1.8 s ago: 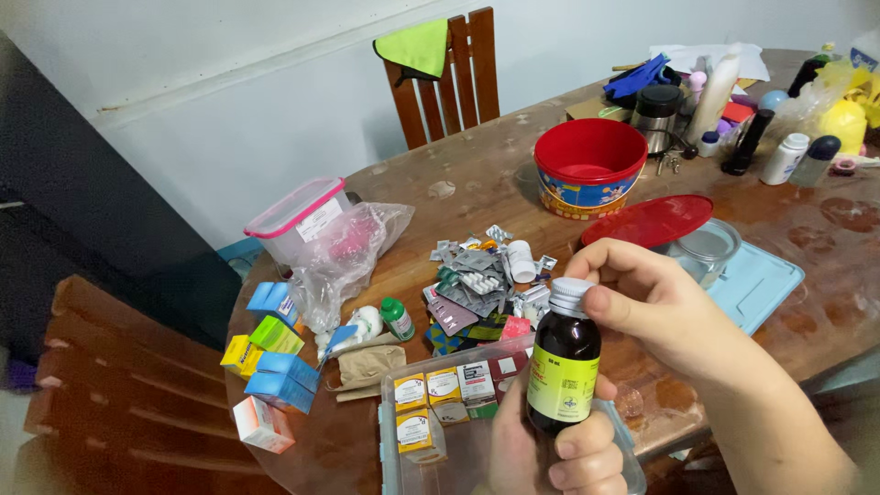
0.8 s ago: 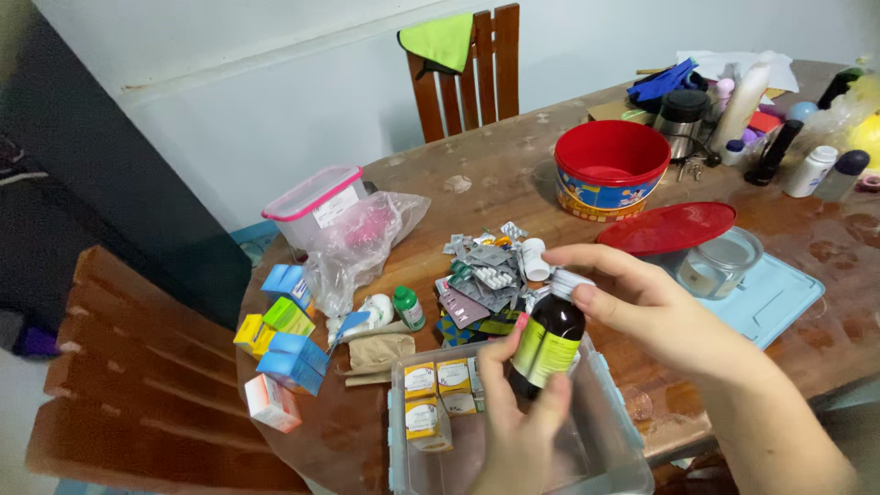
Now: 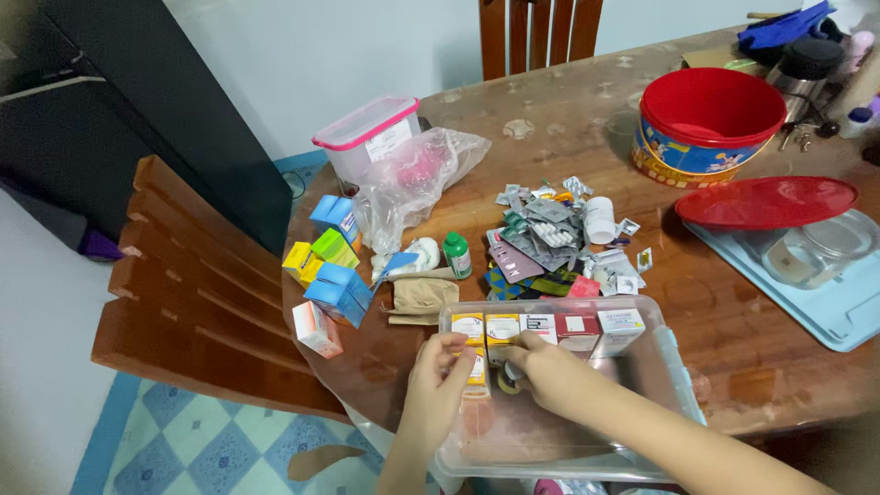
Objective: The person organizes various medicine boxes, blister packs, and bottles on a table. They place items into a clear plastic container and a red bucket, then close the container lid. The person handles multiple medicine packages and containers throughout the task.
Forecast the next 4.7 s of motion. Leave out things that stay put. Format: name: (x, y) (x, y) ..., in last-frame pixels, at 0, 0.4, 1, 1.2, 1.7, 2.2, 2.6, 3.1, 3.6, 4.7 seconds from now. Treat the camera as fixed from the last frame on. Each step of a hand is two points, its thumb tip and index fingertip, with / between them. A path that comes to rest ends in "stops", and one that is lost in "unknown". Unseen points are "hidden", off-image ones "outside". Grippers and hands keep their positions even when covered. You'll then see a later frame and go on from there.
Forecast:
white pill bottle: (600, 220) (600, 220) (600, 220) (600, 220) (600, 220) (602, 214) (600, 195) (559, 300) (562, 314) (551, 314)
left hand: (469, 356)/(465, 341) (476, 359)/(472, 347) (511, 356)/(505, 368) (524, 357)/(518, 358) (536, 347)/(532, 323) (535, 353)/(530, 331) (536, 351)/(529, 327) (521, 358)/(510, 319) (537, 360)/(523, 334) (520, 356)/(533, 343)
right hand: (525, 382)/(497, 351) (513, 382)/(491, 361) (546, 364)/(561, 364) (565, 361)/(561, 354) (608, 218)/(631, 202) (595, 224)/(633, 189) (595, 253)/(630, 176) (565, 343)/(568, 261) (582, 307)/(556, 273) (586, 299)/(555, 279)

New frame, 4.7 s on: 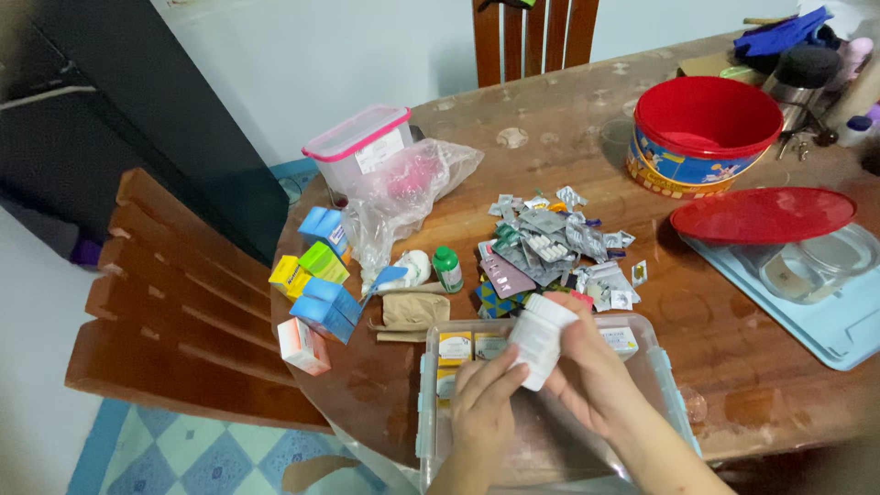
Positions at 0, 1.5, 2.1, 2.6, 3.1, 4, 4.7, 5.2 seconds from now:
white pill bottle: (538, 342) (525, 398) stops
colorful patterned pouch: (500, 302) (500, 302) (500, 302) (500, 302) (500, 302) (502, 271) (519, 255) (516, 275)
left hand: (510, 379)/(522, 366) (463, 358)/(431, 341) (467, 360)/(432, 342) (463, 353)/(441, 324) (433, 388)/(426, 350) (465, 322)/(461, 303) (467, 337)/(463, 311) (465, 335)/(460, 312)
right hand: (577, 322)/(545, 299) (544, 399)/(521, 377) (527, 388)/(515, 376) (593, 321)/(583, 291) (629, 345)/(598, 319) (535, 315)/(513, 274) (546, 253)/(542, 249) (542, 305)/(531, 267)

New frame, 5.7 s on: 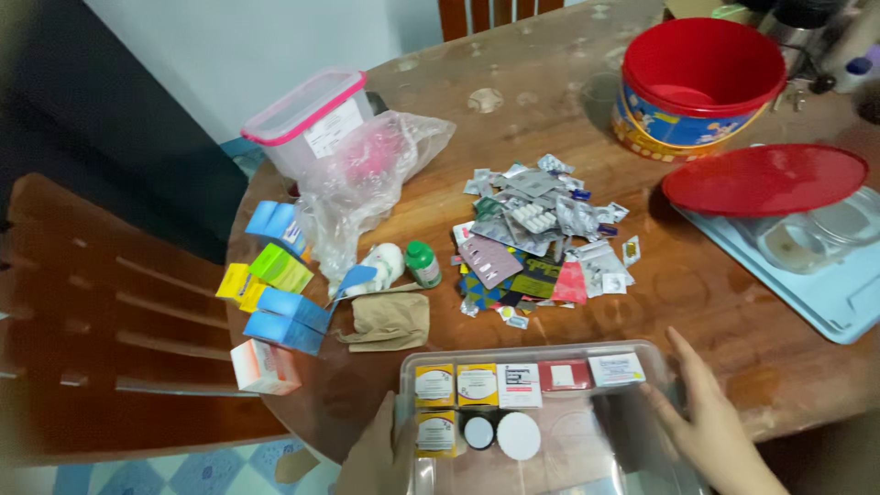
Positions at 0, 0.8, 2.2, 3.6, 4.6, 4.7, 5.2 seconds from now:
clear plastic storage bin: (547, 432) (618, 404) (607, 406) stops
strip of clear plastic vials: hidden hidden (603, 260) (580, 315) (673, 372) (653, 396) (611, 381)
left hand: (413, 419)/(387, 389) (481, 399)/(452, 366) (488, 405)/(452, 367) (555, 336)/(559, 315) (539, 317)/(537, 301) (541, 321)/(536, 304) (557, 332)/(553, 316)
right hand: (647, 393)/(676, 331) (708, 347)/(720, 287) (628, 270)/(625, 251) (597, 360)/(582, 329) (671, 382)/(680, 372) (658, 402)/(654, 385) (644, 378)/(642, 381)

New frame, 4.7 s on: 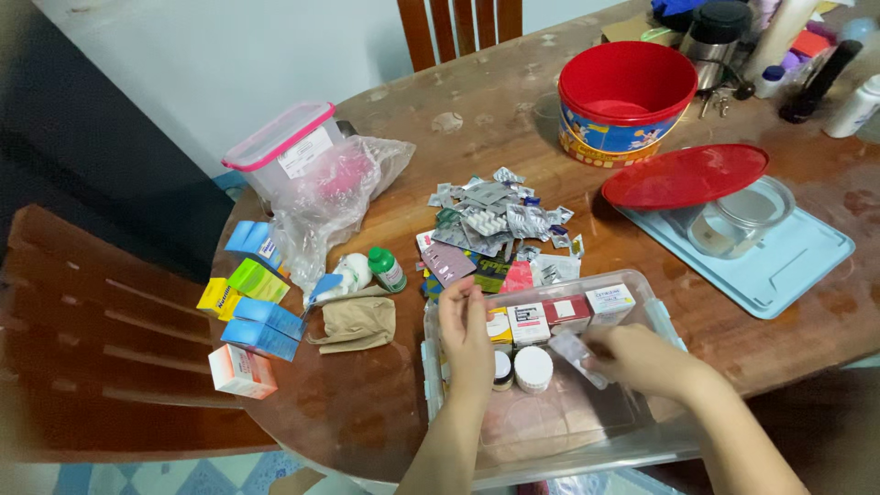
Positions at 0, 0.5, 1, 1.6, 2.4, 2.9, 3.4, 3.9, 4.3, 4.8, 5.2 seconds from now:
strip of clear plastic vials: (579, 357) (555, 356) (574, 354) stops
white and orange sachet: (555, 269) (555, 269) (555, 269) (555, 269) (534, 232) (530, 300) (548, 303) (551, 305) (558, 310) (578, 321) (565, 304)
left hand: (475, 297)/(473, 283) (485, 303)/(481, 289) (485, 311)/(480, 296) (476, 313)/(459, 290) (485, 297)/(495, 282) (516, 309)/(523, 306) (527, 320)/(532, 308) (528, 322)/(531, 310) (546, 343)/(547, 321) (549, 345)/(565, 344) (539, 335)/(553, 333)
right hand: (584, 364)/(584, 351) (585, 351)/(585, 354) (588, 335)/(590, 338) (558, 253)/(550, 254) (563, 230)/(563, 220) (550, 309)/(566, 257) (566, 306)/(575, 253) (575, 308)/(577, 257) (580, 296)/(574, 269) (584, 301)/(575, 282) (620, 285)/(597, 262)

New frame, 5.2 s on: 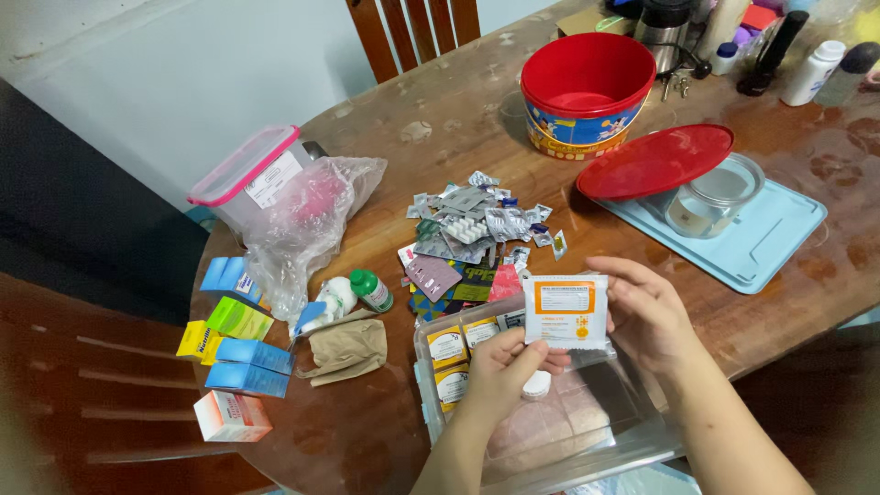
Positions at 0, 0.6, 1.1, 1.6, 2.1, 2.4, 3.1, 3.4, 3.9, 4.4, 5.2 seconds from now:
white and orange sachet: (565, 311) (552, 302) (563, 304) (531, 326) (529, 330) (529, 332) (521, 327) (545, 333) (589, 323) (576, 335) (576, 335)
left hand: (543, 346)/(556, 341) (564, 354)/(562, 326) (526, 339)/(519, 320) (480, 320)/(472, 307) (480, 320)/(469, 308) (480, 319)/(469, 308) (472, 317)/(459, 306) (496, 317)/(483, 304) (486, 316)/(480, 305) (481, 320)/(473, 311) (480, 328)/(470, 317)
right hand: (619, 285)/(592, 264) (582, 302)/(578, 289) (613, 303)/(592, 286) (564, 350)/(543, 337) (560, 361)/(544, 351) (560, 365)/(544, 354) (565, 367)/(538, 304) (582, 331)/(561, 314) (611, 323)/(603, 321) (607, 334)/(594, 332) (605, 333)/(618, 342)

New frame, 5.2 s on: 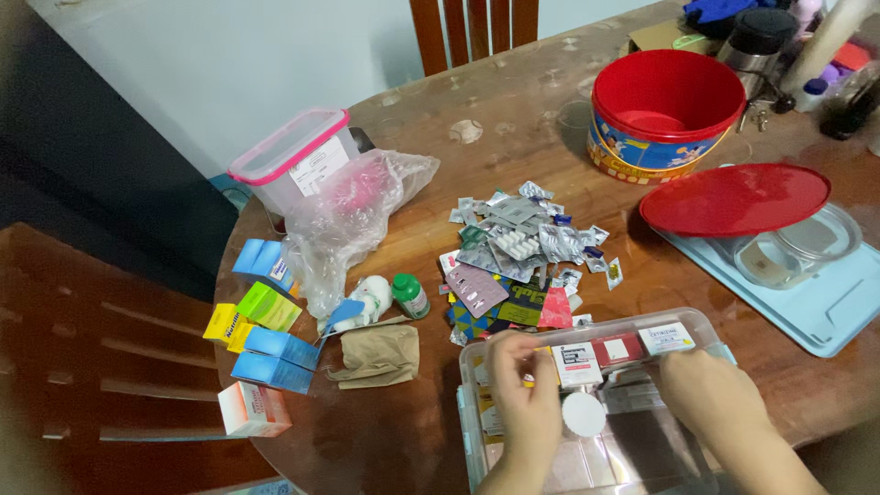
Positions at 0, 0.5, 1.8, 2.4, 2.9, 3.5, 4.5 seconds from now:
red round lid: (734, 199) (734, 199) (734, 199) (734, 199) (637, 159) (497, 204) (492, 227)
left hand: (543, 357)/(535, 345) (600, 378)/(602, 370) (568, 359)/(552, 329) (575, 359)/(562, 331) (573, 354)/(562, 331) (541, 337)/(523, 322) (647, 310)/(624, 276)
right hand: (668, 376)/(680, 388) (657, 328)/(681, 319) (738, 279)/(801, 226) (733, 227)/(725, 215) (709, 161)/(711, 146) (532, 204)/(531, 202) (701, 251)/(695, 233)

